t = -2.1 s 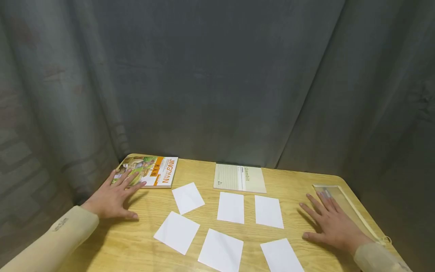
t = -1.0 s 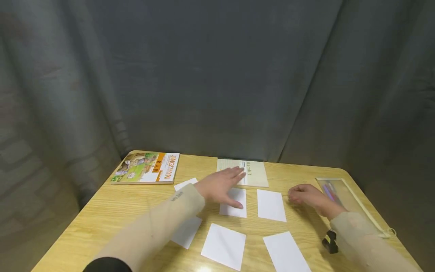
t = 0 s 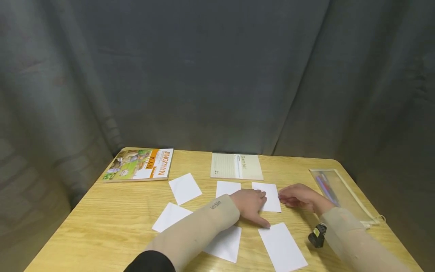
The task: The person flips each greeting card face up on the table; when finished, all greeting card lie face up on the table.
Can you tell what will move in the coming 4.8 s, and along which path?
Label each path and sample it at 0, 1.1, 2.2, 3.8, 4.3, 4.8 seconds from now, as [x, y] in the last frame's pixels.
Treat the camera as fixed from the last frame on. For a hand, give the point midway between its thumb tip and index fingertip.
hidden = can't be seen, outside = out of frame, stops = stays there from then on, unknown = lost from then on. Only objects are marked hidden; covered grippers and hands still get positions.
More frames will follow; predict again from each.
pink carnation greeting card: [267, 197] [267, 190] [269, 166] [268, 192] [267, 193] [258, 190]
left hand: [271, 214] [272, 203] [259, 181] [261, 196] [261, 200] [258, 196]
right hand: [283, 196] [281, 188] [283, 178] [290, 196] [291, 197] [289, 191]

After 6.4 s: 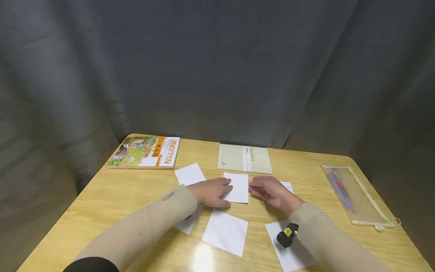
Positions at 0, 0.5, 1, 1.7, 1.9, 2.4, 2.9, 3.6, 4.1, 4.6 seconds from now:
sunflower greeting card: [236, 187] [236, 188] [238, 179] [240, 170] [239, 170] [243, 162] [237, 176] [234, 183] [234, 183] [224, 188]
left hand: [234, 198] [231, 195] [223, 180] [227, 172] [227, 170] [227, 170] [221, 173] [221, 180] [221, 179] [201, 168]
right hand: [254, 185] [250, 187] [255, 177] [254, 176] [253, 177] [251, 178] [256, 177] [252, 189] [253, 190] [233, 174]

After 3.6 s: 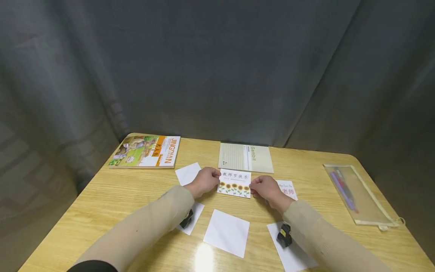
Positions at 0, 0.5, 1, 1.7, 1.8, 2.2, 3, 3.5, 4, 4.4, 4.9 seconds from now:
sunflower greeting card: [235, 184] [234, 184] [222, 191] stops
sunflower greeting card: [188, 175] [188, 175] [196, 179] [191, 178] [191, 178] [191, 178] [192, 176] [197, 167] [199, 162] [198, 155] [199, 153]
left hand: [222, 180] [221, 179] [201, 168] [198, 188] [199, 188] [198, 187] [197, 183] [192, 179] [189, 167] [188, 155] [186, 159]
right hand: [254, 189] [254, 190] [234, 174] [205, 170] [205, 170] [205, 170] [204, 170] [211, 163] [215, 159] stops

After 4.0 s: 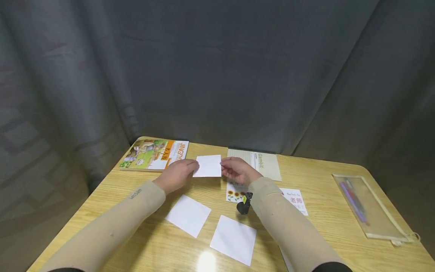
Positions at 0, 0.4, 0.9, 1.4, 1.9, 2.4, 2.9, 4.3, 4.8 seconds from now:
sunflower greeting card: [207, 166] [207, 159] [208, 157] [208, 153] [205, 170] [201, 177] stops
left hand: [197, 171] [196, 159] [195, 163] [196, 163] [192, 168] [190, 177] [188, 180] [193, 229] [193, 222]
right hand: [223, 164] [220, 164] [220, 164] [218, 165] [223, 168] [219, 176] [217, 180] [207, 218] [210, 214]

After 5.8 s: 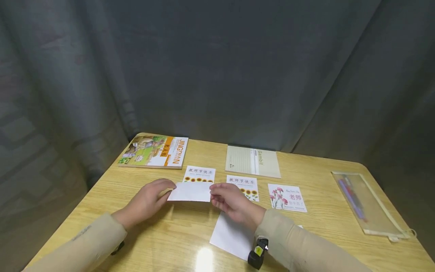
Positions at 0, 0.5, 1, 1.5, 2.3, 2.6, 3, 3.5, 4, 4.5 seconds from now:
sunflower greeting card: [191, 192] [194, 185] [192, 193] [182, 210] [187, 204] stops
plum blossom greeting card: [232, 236] [232, 236] [232, 236] [232, 236] [232, 236] [232, 236] [232, 236] [241, 227] stops
left hand: [174, 193] [176, 191] [174, 193] [166, 210] [176, 196] [213, 209] [234, 253] [240, 250] [242, 246] [242, 244]
right hand: [211, 194] [213, 193] [211, 200] [200, 220] [211, 204] [242, 201] [260, 218] [261, 228] [259, 224] [258, 221]

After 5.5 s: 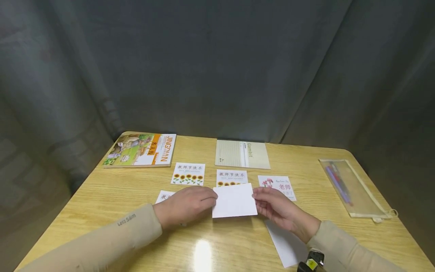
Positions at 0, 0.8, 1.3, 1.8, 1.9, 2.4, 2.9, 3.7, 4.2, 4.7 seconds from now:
plum blossom greeting card: [235, 200] [230, 194] [227, 208] [225, 218] [224, 218] [225, 216] stops
white-backed greeting card: [288, 244] [288, 244] [288, 244] [288, 244] [288, 244] [288, 244] [288, 244] [293, 236] [293, 227] [296, 216]
left hand: [214, 205] [213, 198] [211, 201] [223, 233] [223, 234] [244, 228] outside [290, 269] [282, 247] [271, 220]
right hand: [254, 195] [251, 199] [247, 216] [246, 223] [248, 223] [286, 215] [303, 222] [307, 228] [305, 221] [307, 209]

